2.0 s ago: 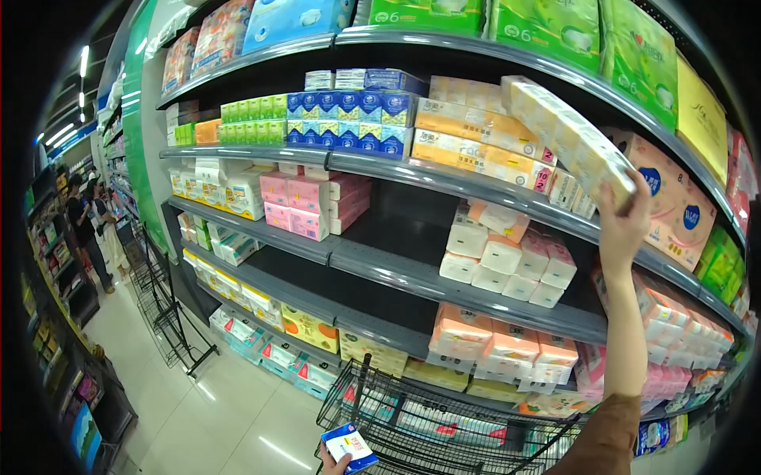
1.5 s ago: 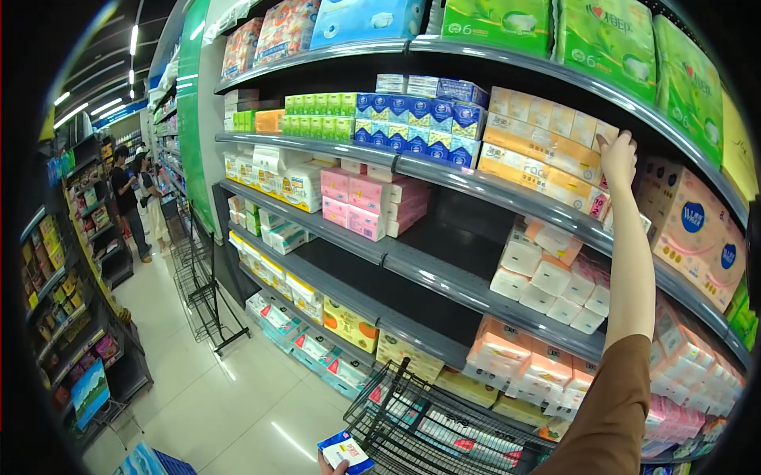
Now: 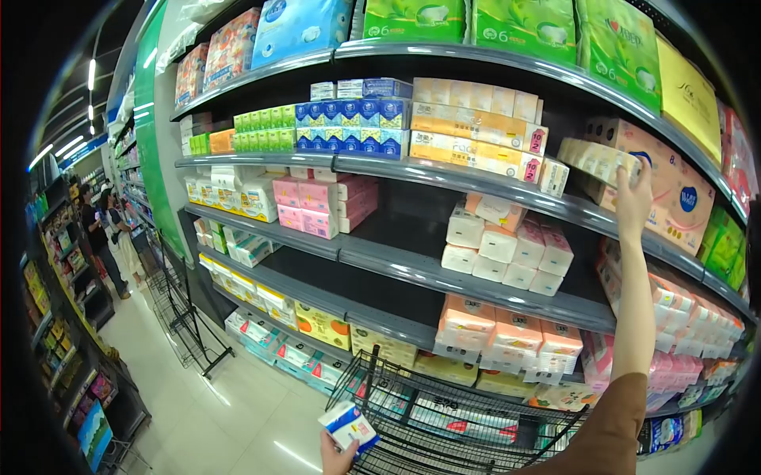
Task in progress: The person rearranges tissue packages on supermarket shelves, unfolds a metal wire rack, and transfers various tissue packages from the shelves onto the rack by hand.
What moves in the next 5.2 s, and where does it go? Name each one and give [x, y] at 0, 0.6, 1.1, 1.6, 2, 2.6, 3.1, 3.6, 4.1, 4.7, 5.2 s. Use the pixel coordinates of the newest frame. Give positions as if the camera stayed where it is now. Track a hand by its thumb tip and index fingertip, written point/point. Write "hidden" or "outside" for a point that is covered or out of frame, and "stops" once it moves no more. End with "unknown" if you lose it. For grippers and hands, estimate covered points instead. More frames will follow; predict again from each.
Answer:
long yellow pocket-tissue multipack: [601, 160] [623, 161] [571, 185] [579, 196] [628, 233] [606, 238] [546, 145] [479, 95] stops
long yellow pocket-tissue multipack: [553, 177] [553, 177] [553, 177] [553, 177] [553, 177] [553, 177] [553, 177] [553, 177] [553, 177] [563, 177] [591, 168]
small blue and white tissue pack: [350, 429] [398, 396] [401, 394] [401, 394] [400, 394] [400, 396] [391, 394] [389, 391] [390, 387] [398, 391] [396, 393]
left hand: [357, 443]/[335, 426] [394, 411]/[386, 393] [392, 412]/[382, 394] stops
right hand: [625, 168]/[641, 156] [675, 192]/[694, 177] [531, 198]/[543, 165] [549, 223]/[553, 197] [627, 279]/[632, 267] [616, 300]/[613, 290] [612, 195]/[622, 185] [529, 92]/[556, 85] [490, 121]/[498, 115] [570, 182]/[592, 166] [622, 160]/[637, 154]

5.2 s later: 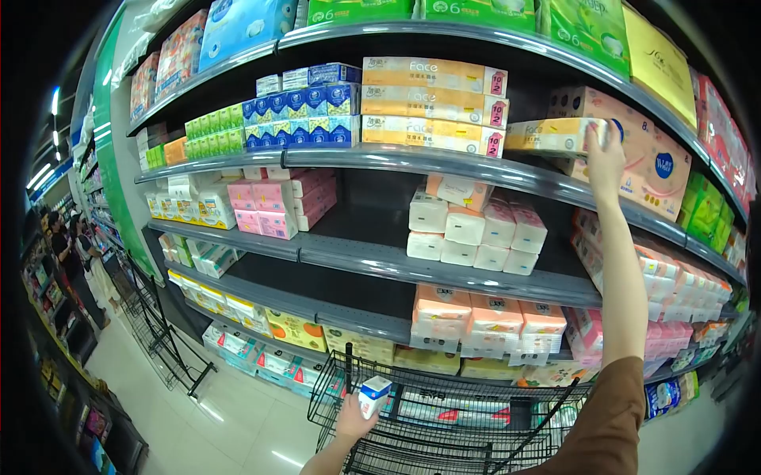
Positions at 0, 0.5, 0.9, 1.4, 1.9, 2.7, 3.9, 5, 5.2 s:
long yellow pocket-tissue multipack: [559, 135] [557, 127] [452, 73] [425, 72] [424, 72] [433, 76] stops
small blue and white tissue pack: [375, 395] [373, 395] [366, 393] [360, 388] [362, 387] [424, 382] [519, 143] [525, 152] [523, 152]
left hand: [375, 413]/[358, 396] [375, 411]/[359, 396] [375, 413]/[358, 397] [374, 412]/[357, 395] [374, 412]/[357, 396] [425, 404]/[413, 384] [377, 467]/[374, 454] outside outside
right hand: [594, 125]/[609, 118] [615, 176]/[628, 174] [502, 86]/[526, 83] [473, 74]/[497, 62] [491, 83]/[492, 65] [436, 410]/[442, 370] [462, 364]/[459, 354] [538, 149]/[539, 144] [537, 152]/[541, 146]

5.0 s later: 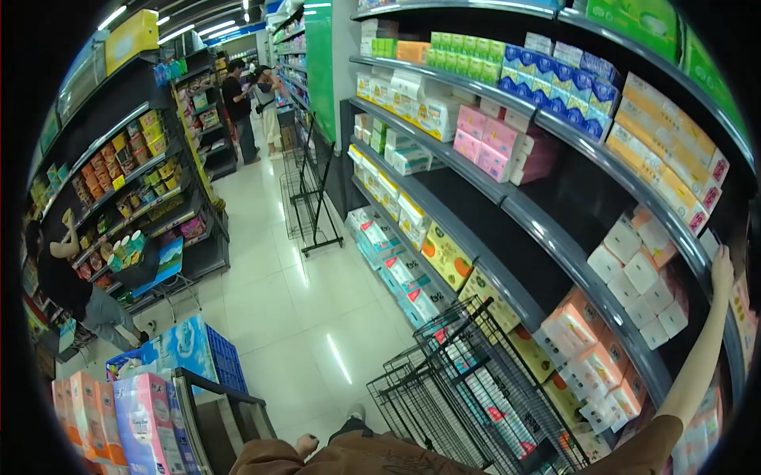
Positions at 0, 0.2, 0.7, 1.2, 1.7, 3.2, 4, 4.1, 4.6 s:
black metal wire rack: [487, 398] [487, 398] [487, 398] [473, 414] [461, 406] [471, 413] [494, 421] [493, 424] outside
left hand: [317, 440]/[316, 446] [331, 414]/[329, 411] [312, 388]/[313, 389] [260, 369]/[263, 372] [286, 304]/[286, 307] [446, 315]/[462, 312] [484, 330]/[496, 327] [487, 335]/[499, 332] [492, 398]/[507, 395]
right hand: [719, 250]/[722, 245] [718, 253]/[723, 250] [499, 327]/[506, 318] [414, 319]/[435, 322] [430, 308]/[442, 319] [402, 316]/[408, 320] [435, 328]/[439, 339] [438, 335]/[438, 347] [441, 404]/[440, 416]

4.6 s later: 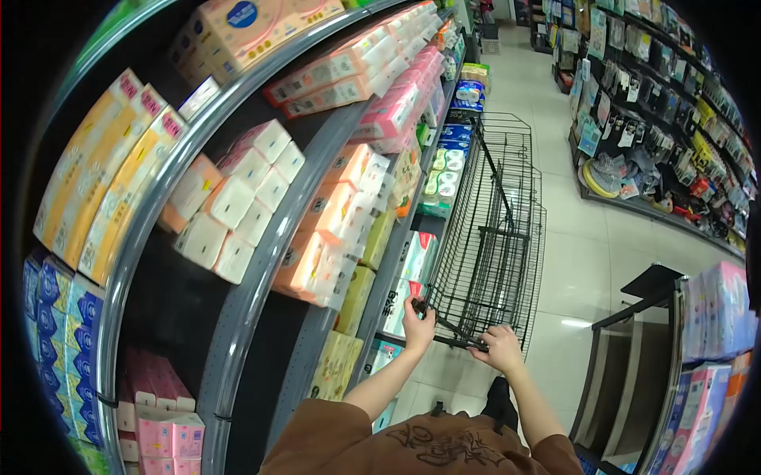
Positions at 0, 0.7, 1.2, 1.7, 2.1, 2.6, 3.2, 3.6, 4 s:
black metal wire rack: [487, 235] [494, 226] [465, 270] [441, 300] [451, 280] [466, 276] [451, 291] [448, 288] [437, 293]
left hand: [430, 310]/[418, 297] [433, 276]/[423, 263] [386, 334]/[375, 319] [369, 381]/[345, 382] [378, 386]/[364, 377] [384, 387]/[370, 380] [367, 388]/[356, 385] [212, 353]/[204, 355] [219, 317]/[214, 316]
right hand: [472, 350]/[483, 340] [476, 311]/[474, 306] [428, 386]/[422, 370] [482, 256]/[506, 245] [485, 256]/[501, 239] [489, 259]/[505, 238] [475, 269]/[497, 247] [477, 280]/[492, 252] [404, 280]/[400, 279]

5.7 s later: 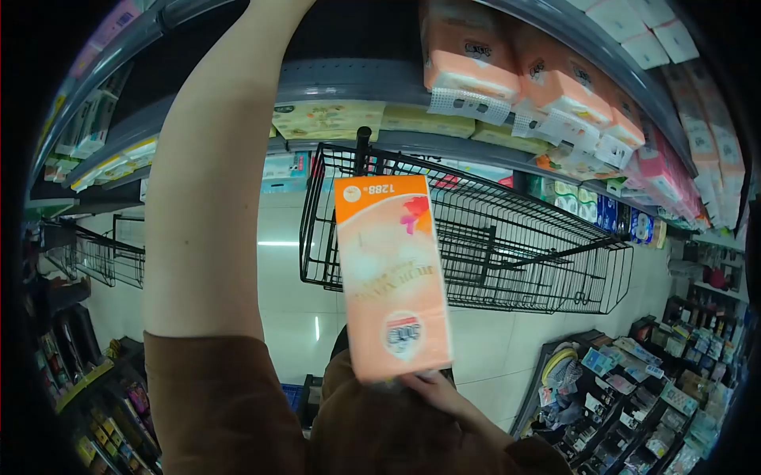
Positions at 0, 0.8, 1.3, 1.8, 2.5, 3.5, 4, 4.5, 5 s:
orange tissue package: [392, 279] [369, 268] stops
orange tissue package: [468, 59] hidden hidden [472, 301] [468, 275] stops
orange tissue package: [565, 77] [565, 77] [565, 77] [565, 77] [565, 77] [565, 118] [542, 275] [481, 322] [495, 340]
orange tissue package: [547, 113] [547, 113] [547, 113] [547, 113] [547, 113] [512, 132] [469, 280] [453, 309] [430, 349]

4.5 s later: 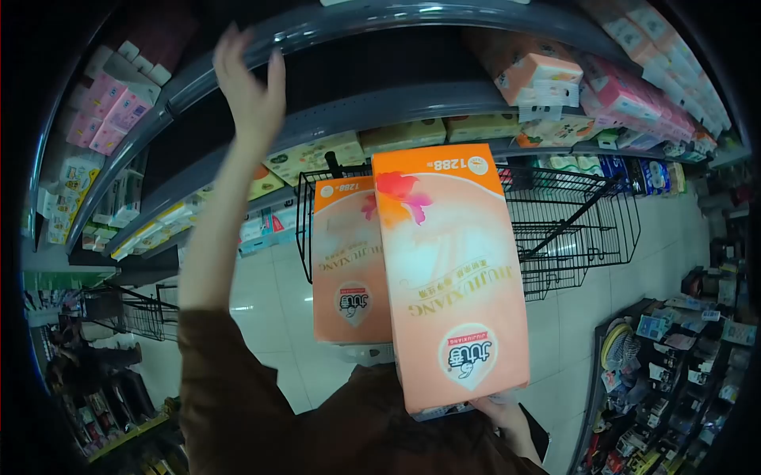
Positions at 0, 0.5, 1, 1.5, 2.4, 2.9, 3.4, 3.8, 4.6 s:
orange tissue package: [452, 275] [460, 281] [387, 294] [346, 272] [333, 257] [333, 255] [327, 254] [340, 246] [332, 256]
orange tissue package: [420, 268] [388, 299] [451, 259] [459, 311] [440, 256] stops
stacked pair of orange tissue packages: [535, 71] [535, 71] [535, 71] [535, 71] [535, 71] [535, 71] [543, 70] [543, 70] [613, 137]
left hand: [278, 51]/[249, 29] [393, 303]/[387, 260] [299, 323]/[309, 283] [398, 355]/[380, 302] [409, 225]/[389, 184] [419, 215]/[404, 180] [413, 208]/[399, 177] stops
right hand: [472, 395]/[468, 381] [585, 308]/[565, 287] [456, 296]/[419, 285] [523, 338]/[504, 296] [477, 267]/[481, 239] [573, 132]/[556, 133] [561, 89]/[545, 93] [554, 86]/[539, 88] [617, 207]/[608, 205]

